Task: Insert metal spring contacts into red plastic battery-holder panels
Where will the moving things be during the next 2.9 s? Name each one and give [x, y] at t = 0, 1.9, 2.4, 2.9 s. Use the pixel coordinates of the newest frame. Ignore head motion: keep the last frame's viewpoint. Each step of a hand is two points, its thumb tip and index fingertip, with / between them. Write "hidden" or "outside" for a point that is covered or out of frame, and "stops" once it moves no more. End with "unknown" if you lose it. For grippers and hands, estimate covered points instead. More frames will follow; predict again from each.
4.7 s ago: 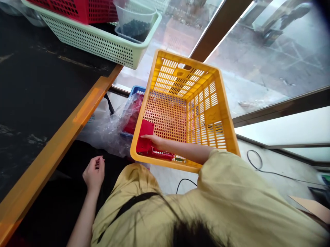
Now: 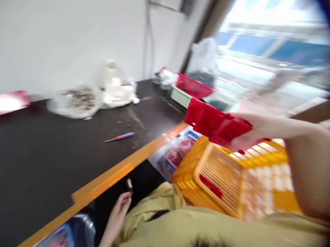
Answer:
yellow plastic crate: [235, 178] [235, 178] [235, 178] [238, 185]
red plastic panel: [12, 102] outside [128, 160] [224, 188]

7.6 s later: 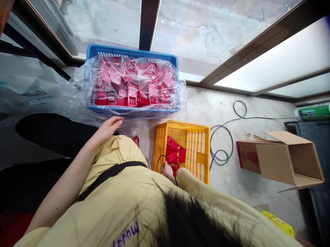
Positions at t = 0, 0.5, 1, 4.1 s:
yellow plastic crate: hidden [176, 147] hidden [142, 126]
left hand: [122, 121]/[124, 119] [121, 122]/[123, 120] [103, 123]/[108, 122] [80, 128]/[86, 127]

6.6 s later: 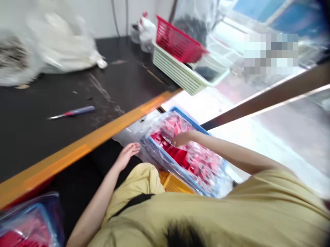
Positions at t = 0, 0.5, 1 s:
left hand: [137, 145]/[140, 145] [145, 144]/[144, 144] [146, 144]/[145, 144]
right hand: [164, 145]/[166, 144] [175, 154]/[173, 151] [171, 154]/[169, 150]

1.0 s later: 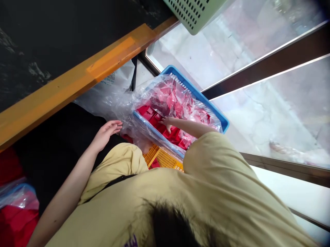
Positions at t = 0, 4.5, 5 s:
left hand: [119, 124]/[121, 122] [111, 121]/[115, 119] [112, 121]/[116, 119]

